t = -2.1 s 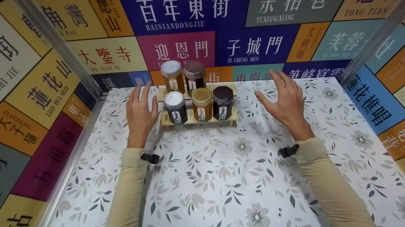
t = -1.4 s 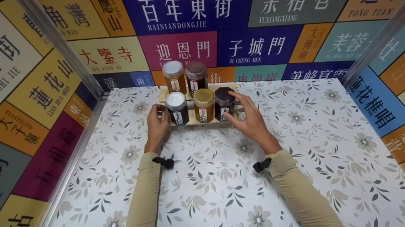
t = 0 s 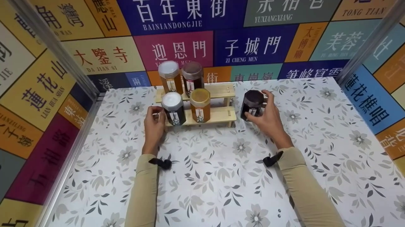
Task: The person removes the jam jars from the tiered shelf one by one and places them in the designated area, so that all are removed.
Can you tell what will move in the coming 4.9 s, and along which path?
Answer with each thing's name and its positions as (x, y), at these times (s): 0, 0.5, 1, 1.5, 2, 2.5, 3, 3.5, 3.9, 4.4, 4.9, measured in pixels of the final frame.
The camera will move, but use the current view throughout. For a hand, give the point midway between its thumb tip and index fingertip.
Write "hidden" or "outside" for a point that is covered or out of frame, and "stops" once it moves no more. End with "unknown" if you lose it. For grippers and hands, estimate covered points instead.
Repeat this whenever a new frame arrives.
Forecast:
dark purple jam jar: (252, 105) (248, 97) (245, 93) stops
yellow jam jar with yellowish lid: (201, 105) (201, 105) (201, 105) (201, 105) (201, 105) (201, 105) (204, 107) (216, 109) (238, 109) (258, 107) (266, 101)
right hand: (258, 99) (252, 94) (250, 90) (253, 82) (212, 97) (205, 102) (207, 104) (219, 106) (241, 103) (263, 99) (270, 93)

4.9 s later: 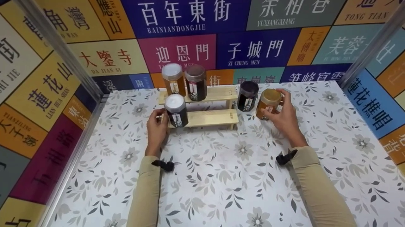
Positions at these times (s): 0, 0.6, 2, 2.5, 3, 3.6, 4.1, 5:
yellow jam jar with yellowish lid: (268, 104) (267, 96) stops
dark jam jar with white lid: (177, 111) (177, 111) (177, 111) (176, 111) (191, 114) (226, 111) (255, 106) (250, 111)
right hand: (272, 97) (270, 89) (186, 109) (181, 108) (197, 111) (231, 108) (258, 101) (251, 101)

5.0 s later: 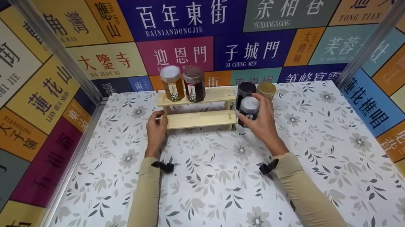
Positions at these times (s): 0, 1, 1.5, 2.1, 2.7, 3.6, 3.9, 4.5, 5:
reddish-brown jam jar: (194, 84) (194, 84) (195, 84) (195, 84) (212, 98) (279, 97) (278, 107) (271, 111) (268, 110)
right hand: (249, 102) (204, 86) (201, 84) (200, 78) (216, 91) (286, 90) (284, 99) (276, 106) (274, 107)

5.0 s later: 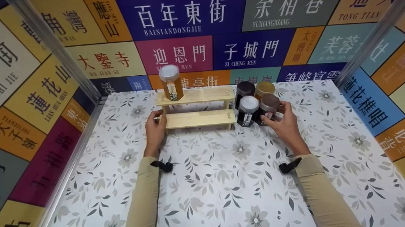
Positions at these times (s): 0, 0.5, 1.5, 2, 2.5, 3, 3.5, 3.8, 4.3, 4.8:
amber jam jar with white lid: (171, 83) (171, 83) (171, 83) (171, 83) (173, 83) (182, 89) (210, 93) (235, 94) (280, 90) (299, 95)
right hand: (273, 106) (273, 105) (209, 90) (177, 85) (174, 83) (183, 83) (213, 84) (242, 85) (290, 82) (307, 85)

